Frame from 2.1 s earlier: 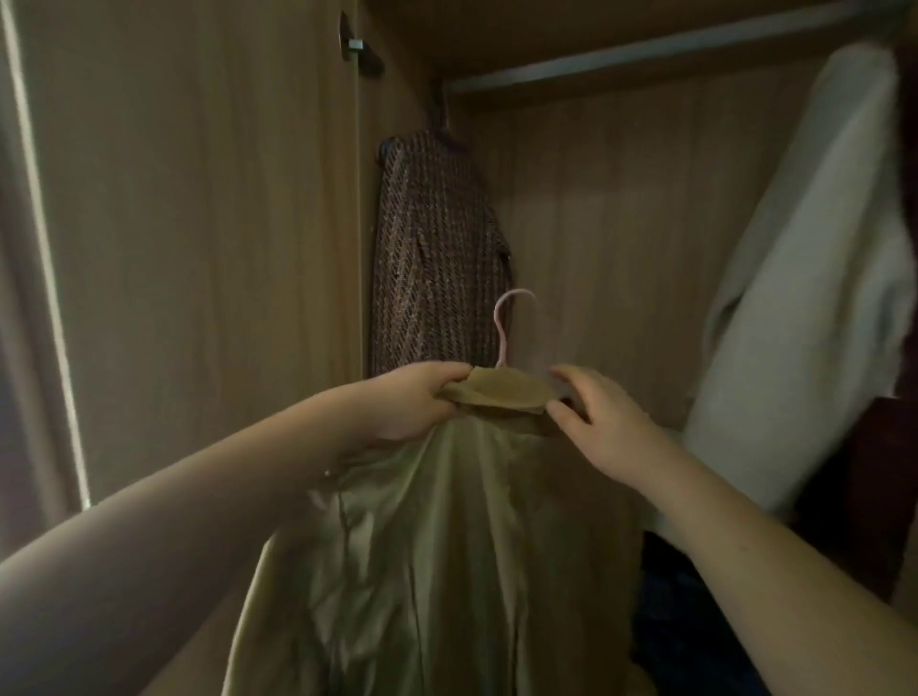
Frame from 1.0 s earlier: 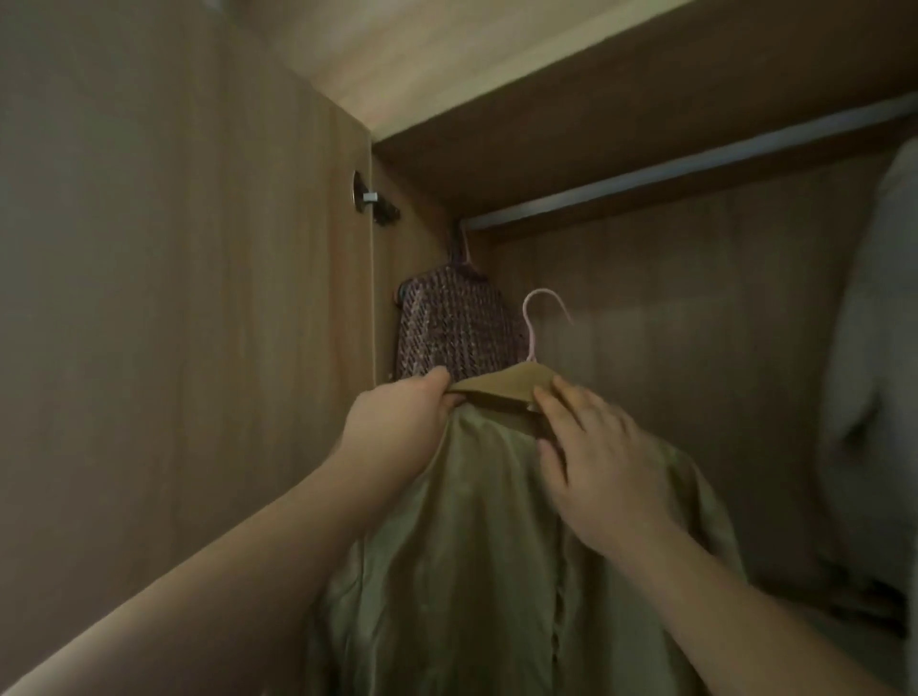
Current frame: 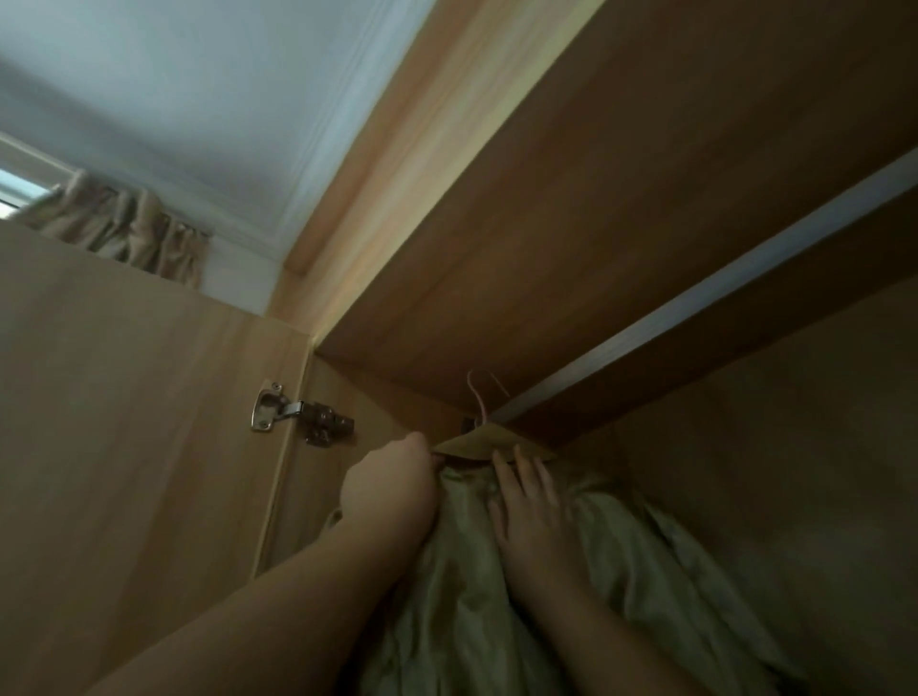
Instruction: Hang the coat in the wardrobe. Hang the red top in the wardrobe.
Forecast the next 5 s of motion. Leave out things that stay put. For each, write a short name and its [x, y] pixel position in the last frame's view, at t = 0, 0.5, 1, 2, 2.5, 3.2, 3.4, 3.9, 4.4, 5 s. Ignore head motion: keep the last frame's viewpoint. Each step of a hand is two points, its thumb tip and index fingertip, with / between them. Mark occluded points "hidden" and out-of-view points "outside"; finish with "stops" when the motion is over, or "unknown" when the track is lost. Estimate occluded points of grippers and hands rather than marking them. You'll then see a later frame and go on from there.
olive satin coat on pink hanger: [495, 603] [511, 677] outside hidden hidden hidden hidden hidden hidden hidden
left hand: [435, 447]/[422, 467] [454, 493]/[454, 495] outside unknown
right hand: [492, 497]/[493, 452] [516, 565]/[519, 519] outside unknown

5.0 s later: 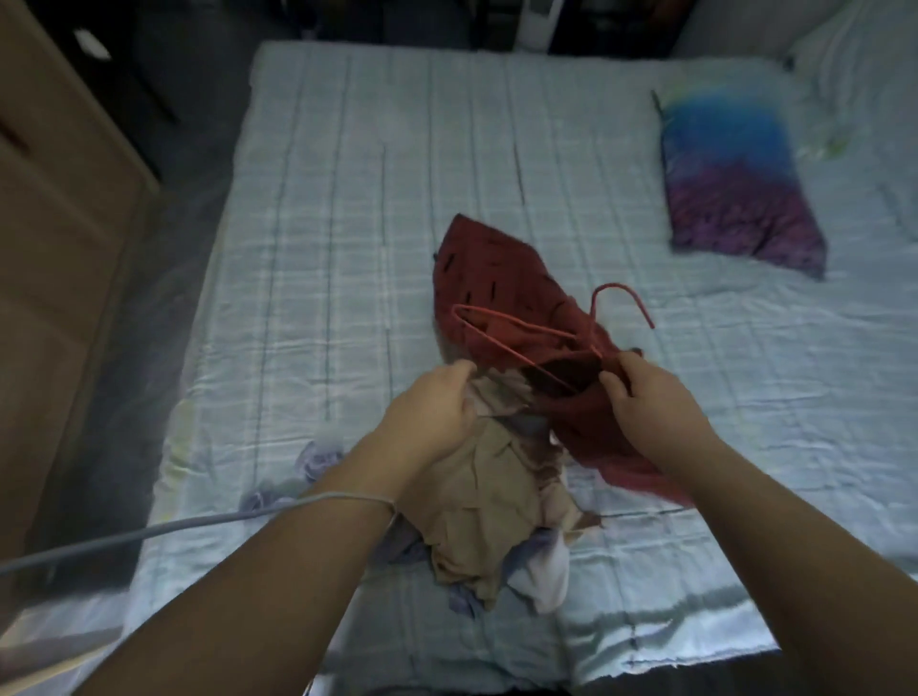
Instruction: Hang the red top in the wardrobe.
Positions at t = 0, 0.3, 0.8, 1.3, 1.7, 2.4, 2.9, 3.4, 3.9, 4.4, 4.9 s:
red patterned top on red hanger: [559, 359] [664, 416] [690, 502] [702, 396] [706, 239] [671, 196] [622, 221] [541, 211] [341, 308] hidden hidden
beige long-sleeved top: [480, 495] [503, 521] [503, 521] [503, 521] [503, 521] hidden hidden hidden hidden hidden hidden
left hand: [466, 400]/[472, 372] [533, 373]/[534, 333] [609, 400]/[618, 373] [643, 219]/[646, 223] outside unknown
right hand: [602, 374]/[610, 382] [748, 328]/[755, 336] [849, 453]/[851, 471] outside outside unknown

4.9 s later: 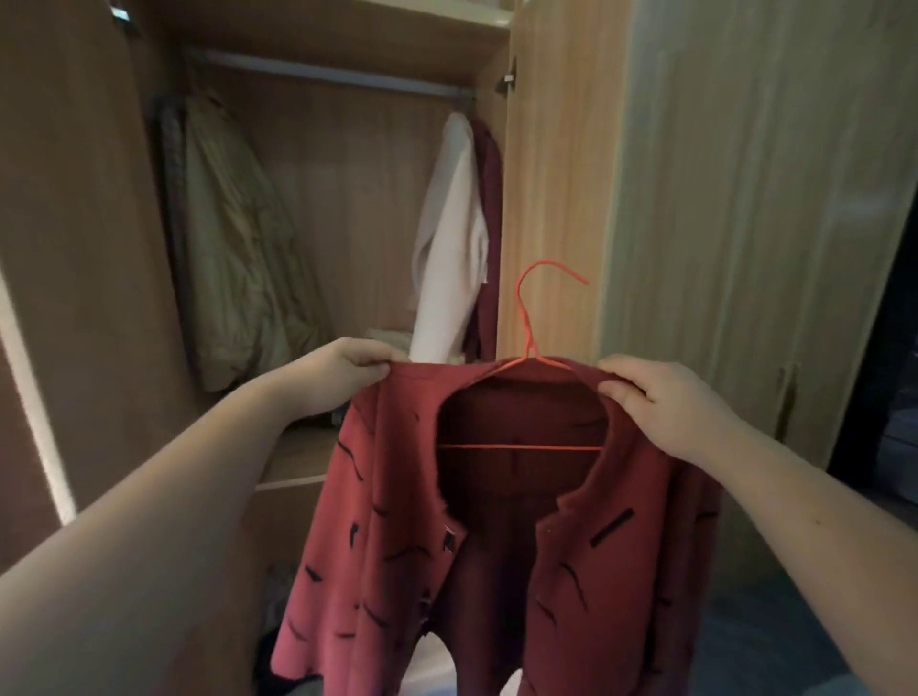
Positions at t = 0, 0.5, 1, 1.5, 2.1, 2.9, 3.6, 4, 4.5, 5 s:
red patterned top on red hanger: [509, 531] [434, 457] [389, 376] [294, 312] [257, 226] [210, 152] [242, 218] [247, 245] [247, 245] hidden
left hand: [385, 372]/[409, 376] [380, 363]/[369, 354] [338, 295]/[326, 301] [254, 228]/[238, 232] [245, 155]/[228, 154] [224, 82]/[220, 87] [265, 179]/[264, 164] [308, 282]/[315, 263] [406, 456]/[415, 445] outside/[636, 682]
right hand: [602, 387]/[593, 374] [475, 339]/[476, 341] [394, 284]/[383, 273] [318, 253]/[318, 227] [274, 199]/[284, 175] [231, 121]/[240, 101] [262, 186]/[262, 164] [336, 296]/[337, 271] [444, 458]/[457, 441] outside

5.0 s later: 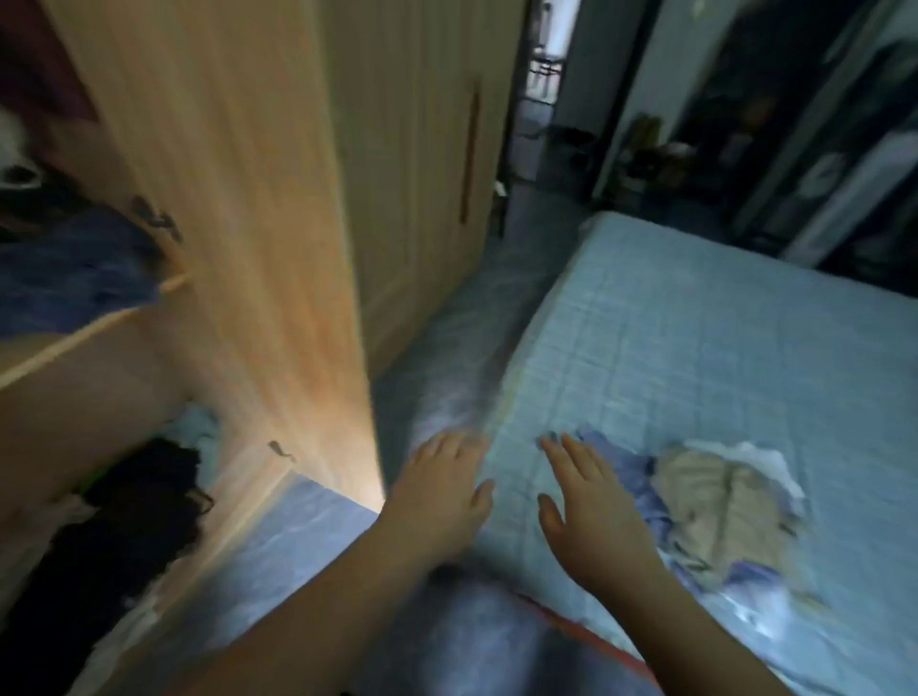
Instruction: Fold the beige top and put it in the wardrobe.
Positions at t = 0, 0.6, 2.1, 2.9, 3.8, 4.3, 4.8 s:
beige long-sleeved top: [720, 514] [720, 514] [723, 483] [809, 484] outside outside outside
left hand: [490, 481]/[485, 440] [757, 570]/[734, 532] [743, 536]/[726, 517] [810, 502]/[803, 488] outside outside outside
right hand: [542, 505]/[544, 447] [830, 635]/[843, 585] [769, 539]/[755, 514] [856, 466]/[859, 468] outside outside outside

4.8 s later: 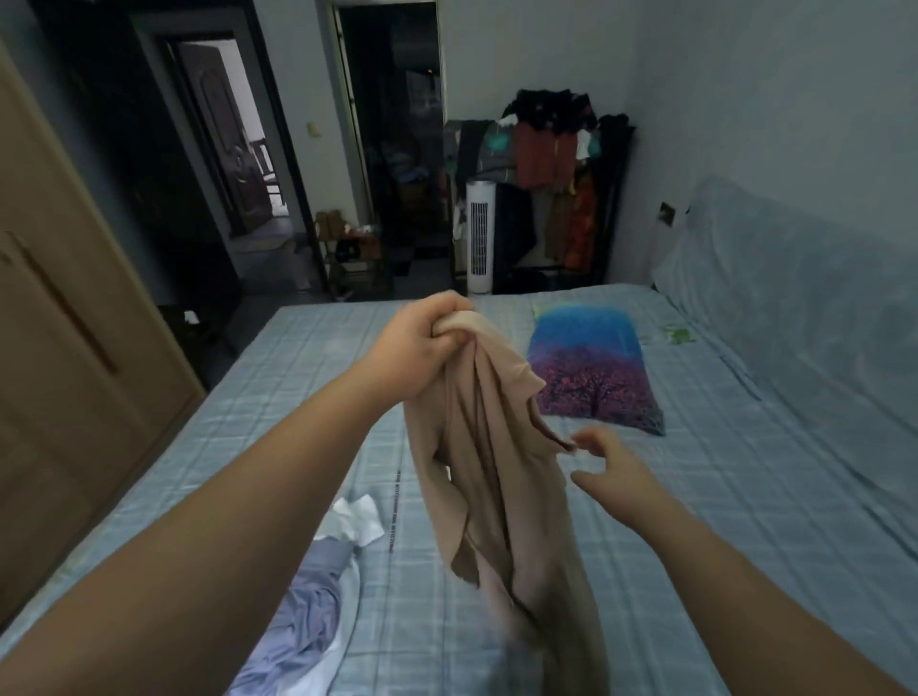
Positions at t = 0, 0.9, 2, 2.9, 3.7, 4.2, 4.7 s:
beige long-sleeved top: [509, 488] [287, 574] outside outside outside [471, 695] [541, 581]
left hand: [463, 331]/[476, 323] [186, 422]/[217, 413] [7, 587]/[53, 576] [196, 481]/[201, 497] [233, 563]/[232, 575] [328, 460]/[312, 486] [448, 460]/[440, 470]
right hand: [573, 478]/[570, 442] [350, 528]/[339, 523] [488, 532]/[494, 579] [595, 605]/[581, 592] [657, 578]/[647, 601] [673, 500]/[698, 532] [608, 455]/[611, 466]

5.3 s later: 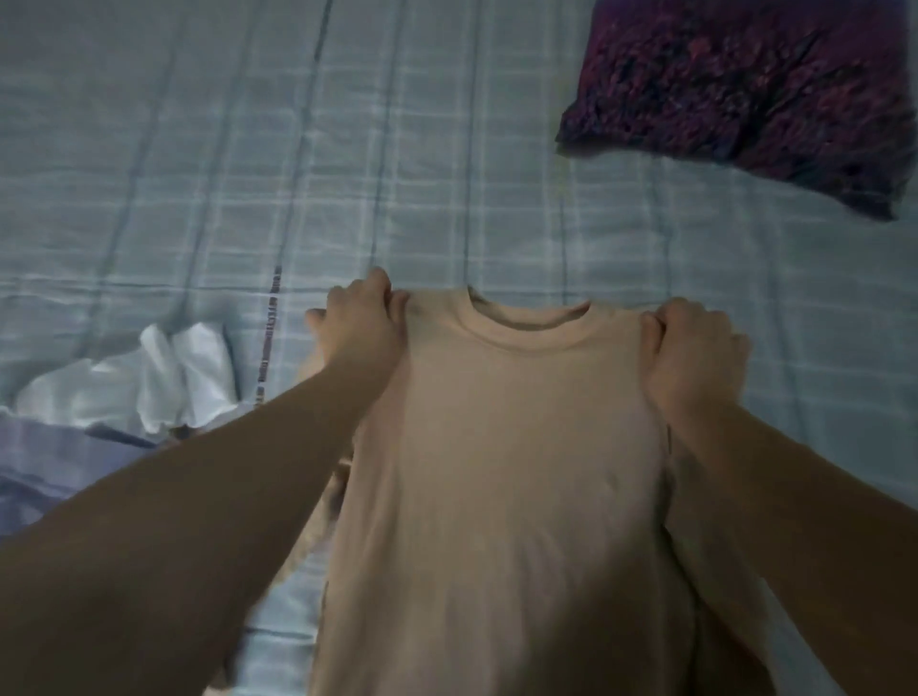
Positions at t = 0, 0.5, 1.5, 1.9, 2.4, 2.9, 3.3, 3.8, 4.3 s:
beige long-sleeved top: [509, 509] [512, 472] [503, 557] [499, 544] [497, 563] [500, 567] [503, 555] [510, 549] [507, 560]
left hand: [394, 287]/[383, 303] [428, 322]/[421, 296] [468, 509]/[462, 448] [423, 610]/[428, 549] [336, 570]/[328, 537] [330, 567]/[317, 563] [315, 672]/[297, 695] outside outside
right hand: [656, 318]/[668, 334] [647, 343]/[651, 312] [565, 543]/[581, 483] [588, 638]/[602, 574] [673, 619]/[682, 577] [703, 647]/[712, 603] outside outside outside

